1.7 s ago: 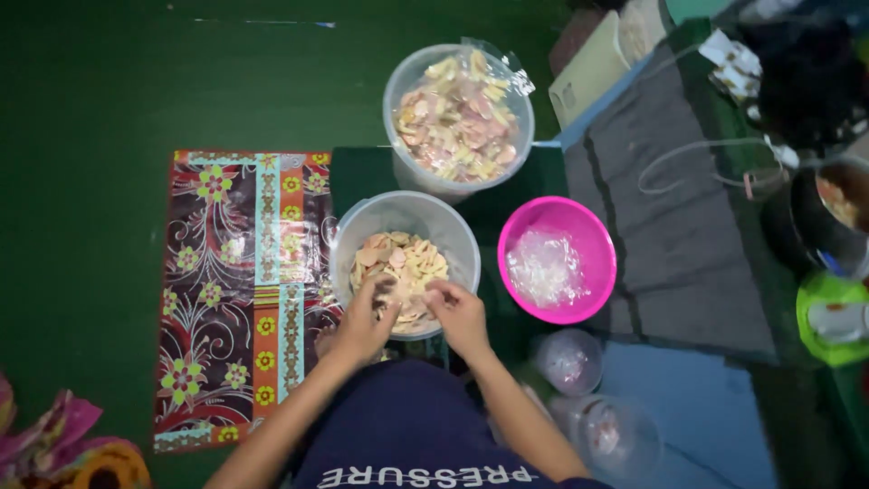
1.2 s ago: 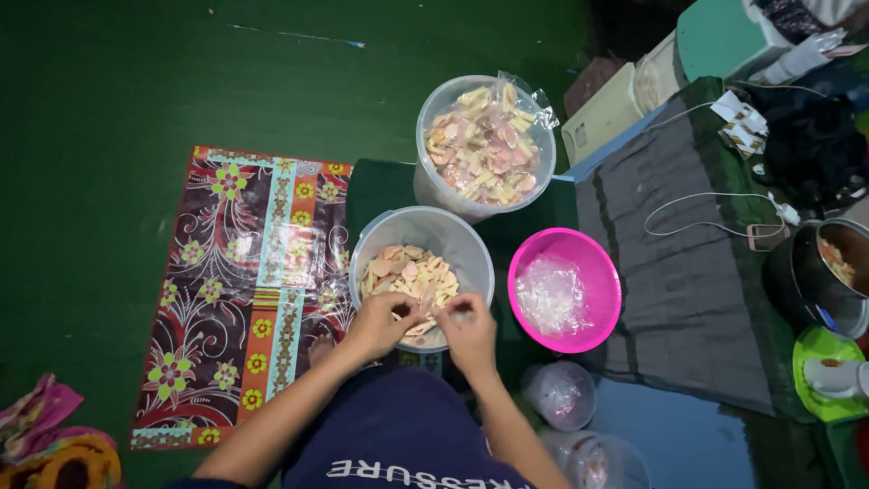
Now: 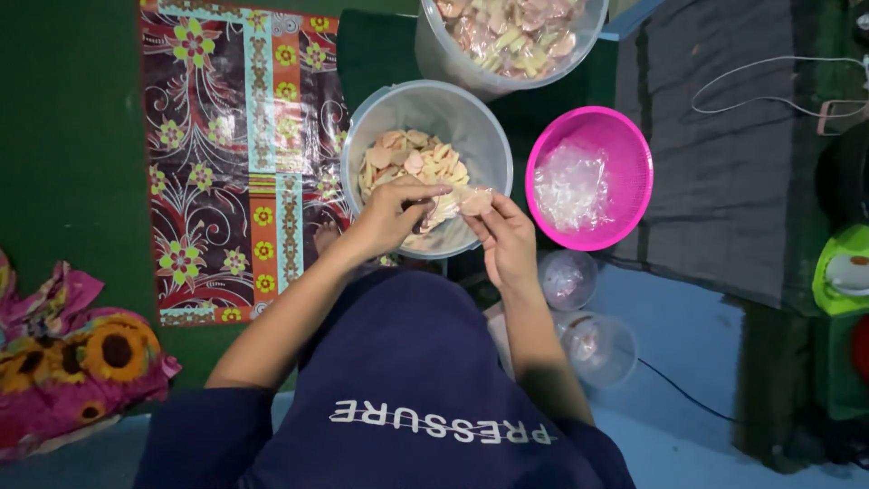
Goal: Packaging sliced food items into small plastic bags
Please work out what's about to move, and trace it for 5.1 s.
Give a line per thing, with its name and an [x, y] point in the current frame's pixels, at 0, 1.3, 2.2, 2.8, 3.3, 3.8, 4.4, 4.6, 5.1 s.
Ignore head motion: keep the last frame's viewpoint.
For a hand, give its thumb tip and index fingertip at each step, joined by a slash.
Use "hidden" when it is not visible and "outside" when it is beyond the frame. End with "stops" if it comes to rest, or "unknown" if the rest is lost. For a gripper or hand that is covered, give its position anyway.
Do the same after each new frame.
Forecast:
small clear plastic bag of sliced food: [459, 204] [510, 162] [563, 194] hidden hidden hidden hidden hidden hidden
small clear plastic bag of sliced food: hidden hidden hidden hidden outside [449, 180] [425, 226] [428, 223] [436, 194]
left hand: [432, 202]/[444, 182] [410, 194]/[412, 184] [452, 174]/[449, 158] outside [493, 2]/outside [460, 186]/[455, 181] [418, 227]/[415, 224] [417, 217]/[416, 213] [419, 196]/[413, 183]
right hand: [482, 206]/[481, 192] [512, 167]/[516, 163] [553, 201]/[566, 186] [534, 308]/[542, 295] [537, 280]/[545, 263] [469, 219]/[474, 203] [434, 237]/[437, 238] [440, 223]/[447, 220] [468, 200]/[463, 194]

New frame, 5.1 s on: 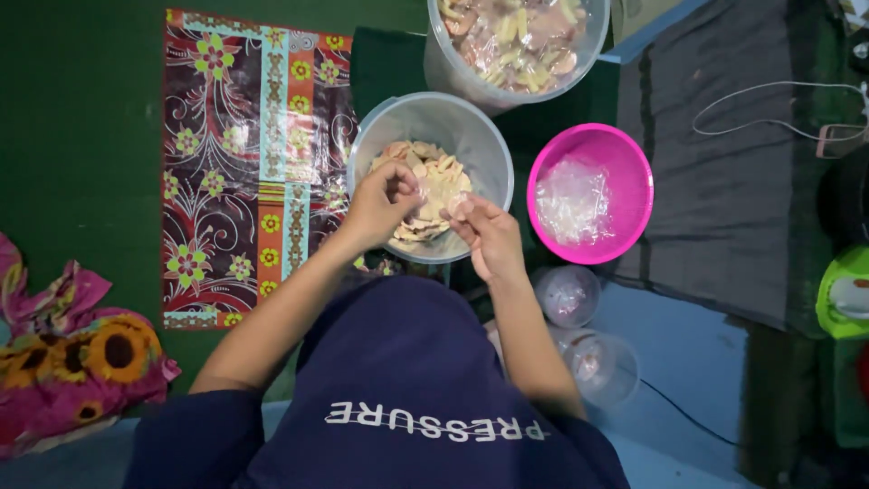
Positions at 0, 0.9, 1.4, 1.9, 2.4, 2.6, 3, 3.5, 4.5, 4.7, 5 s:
small clear plastic bag of sliced food: [437, 197] [584, 185] [556, 200] hidden hidden hidden hidden hidden hidden hidden hidden
small clear plastic bag of sliced food: hidden hidden hidden hidden [487, 119] [463, 165] [420, 219] [426, 210] [452, 189] [453, 182] [447, 168]
left hand: [421, 198]/[415, 185] [391, 188]/[383, 182] [443, 165]/[436, 153] [539, 52]/outside [486, 112]/[480, 98] [450, 150]/[442, 142] [438, 232]/[427, 196] [423, 213]/[422, 210] [425, 191]/[433, 178] [422, 190]/[433, 170] [399, 176]/[408, 166]
right hand: [469, 204]/[464, 199] [586, 194]/[601, 196] [551, 208]/[556, 198] [529, 271]/[533, 261] [519, 241]/[541, 219] [474, 207]/[483, 187] [430, 203]/[431, 204] [424, 211]/[430, 203] [473, 204]/[468, 208] [487, 191]/[476, 195] [485, 175]/[489, 169]

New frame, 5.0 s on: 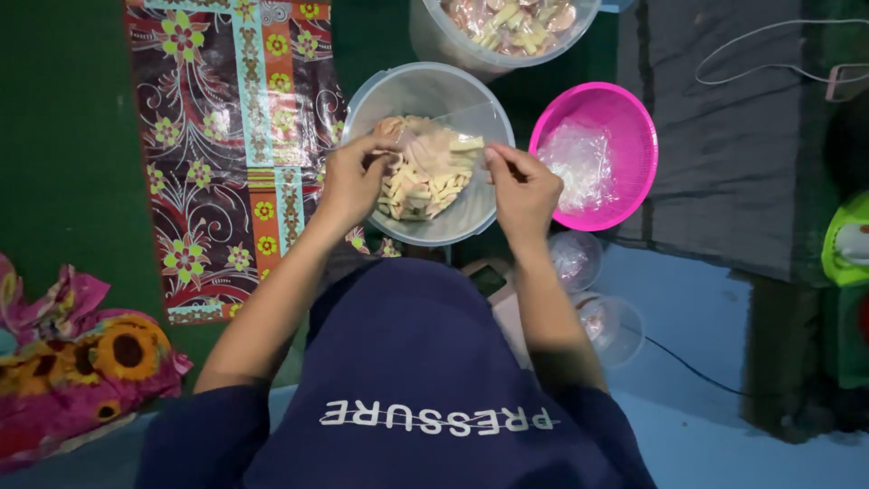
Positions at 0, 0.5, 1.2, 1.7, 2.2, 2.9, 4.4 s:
small clear plastic bag of sliced food: [448, 145] [495, 134] [606, 167] [560, 170] hidden hidden hidden
small clear plastic bag of sliced food: hidden hidden hidden hidden outside [436, 186] [456, 151]
left hand: [398, 157]/[407, 145] [392, 163]/[394, 153] [404, 171]/[406, 162] [465, 102]/[464, 89] outside [449, 217]/[444, 208] [408, 172]/[395, 164]
right hand: [488, 150]/[492, 143] [516, 146]/[519, 137] [593, 180]/[621, 174] [553, 178]/[564, 166] [539, 259]/[542, 250] [433, 203]/[443, 195] [471, 165]/[478, 161]

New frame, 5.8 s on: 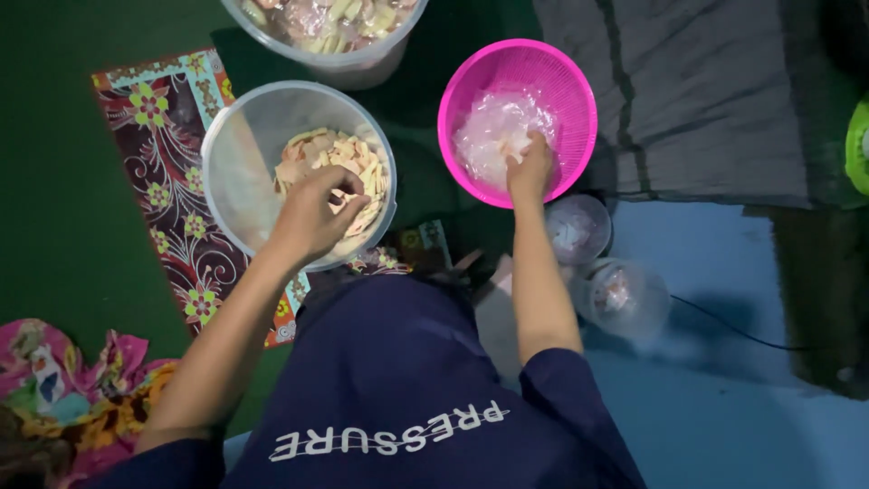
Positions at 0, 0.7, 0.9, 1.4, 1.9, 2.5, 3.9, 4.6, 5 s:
small clear plastic bag of sliced food: [515, 144] [400, 172] [358, 182] [277, 211] [265, 231] [515, 214] hidden hidden hidden
small clear plastic bag of sliced food: hidden hidden hidden hidden hidden hidden outside [312, 182] [381, 213]
small clear plastic bag of sliced food: hidden hidden hidden hidden hidden hidden outside [328, 198] [376, 235]
left hand: [365, 199]/[357, 194] [389, 178]/[372, 153] [341, 188]/[329, 185] [264, 224]/[266, 204] [275, 247]/[276, 223] [281, 204]/[283, 198] outside [302, 188]/[301, 146] [274, 225]/[279, 218]
right hand: [510, 160]/[529, 136] [436, 199]/[439, 191] [387, 201]/[401, 175] [295, 214]/[296, 205] [277, 233]/[282, 233] [490, 200]/[503, 194] [475, 213]/[469, 210] [325, 176]/[334, 170] [375, 220]/[394, 232]

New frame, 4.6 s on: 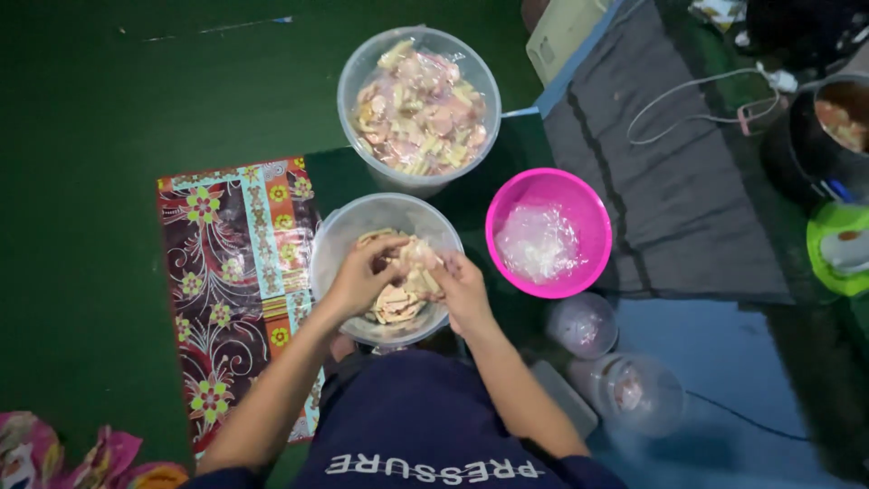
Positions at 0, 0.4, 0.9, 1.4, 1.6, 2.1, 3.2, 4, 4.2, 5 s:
small clear plastic bag of sliced food: [414, 262] [469, 288] [410, 311] [401, 313] [407, 311] [451, 272] [522, 255] hidden hidden hidden
small clear plastic bag of sliced food: [425, 276] [464, 307] [449, 328] [435, 350] [435, 352] [471, 326] [499, 309] [406, 313] [404, 312] [406, 301]
left hand: [407, 267]/[410, 235] [374, 298]/[377, 292] [414, 332]/[407, 328] [386, 312]/[381, 309] [391, 315]/[378, 306] [383, 299]/[373, 288] [412, 321]/[403, 301] [407, 315]/[406, 317] [397, 314]/[394, 317] [378, 298]/[379, 290]
right hand: [426, 258]/[428, 254] [462, 294]/[481, 303] [405, 325]/[413, 318] [421, 310]/[432, 288] [421, 310]/[417, 306] [467, 280]/[467, 280] [537, 272]/[501, 278] [405, 313]/[410, 309] [412, 306]/[413, 308] [424, 299]/[424, 291]

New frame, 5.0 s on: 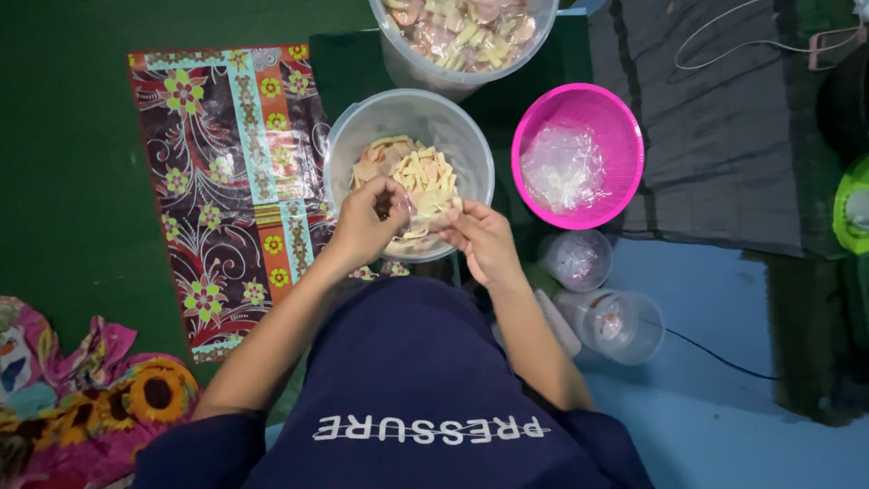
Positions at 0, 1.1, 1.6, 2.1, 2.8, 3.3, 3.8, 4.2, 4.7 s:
small clear plastic bag of sliced food: [430, 213] [468, 152] [578, 177] hidden hidden hidden hidden hidden hidden
small clear plastic bag of sliced food: hidden hidden hidden [433, 4] outside [433, 221] [404, 217] [408, 216] [439, 150]
left hand: [401, 208]/[404, 199] [371, 218]/[365, 209] [393, 212]/[387, 202] [433, 2]/outside outside [432, 226]/[425, 231] [389, 223]/[387, 220] [386, 223]/[380, 209] [353, 219]/[345, 211]
right hand: [449, 214]/[449, 205] [484, 158]/[483, 146] [570, 179]/[582, 168] [560, 223]/[565, 208] [554, 242]/[553, 232] [429, 217]/[432, 213] [421, 220]/[432, 221] [435, 215]/[436, 209] [448, 152]/[454, 144]

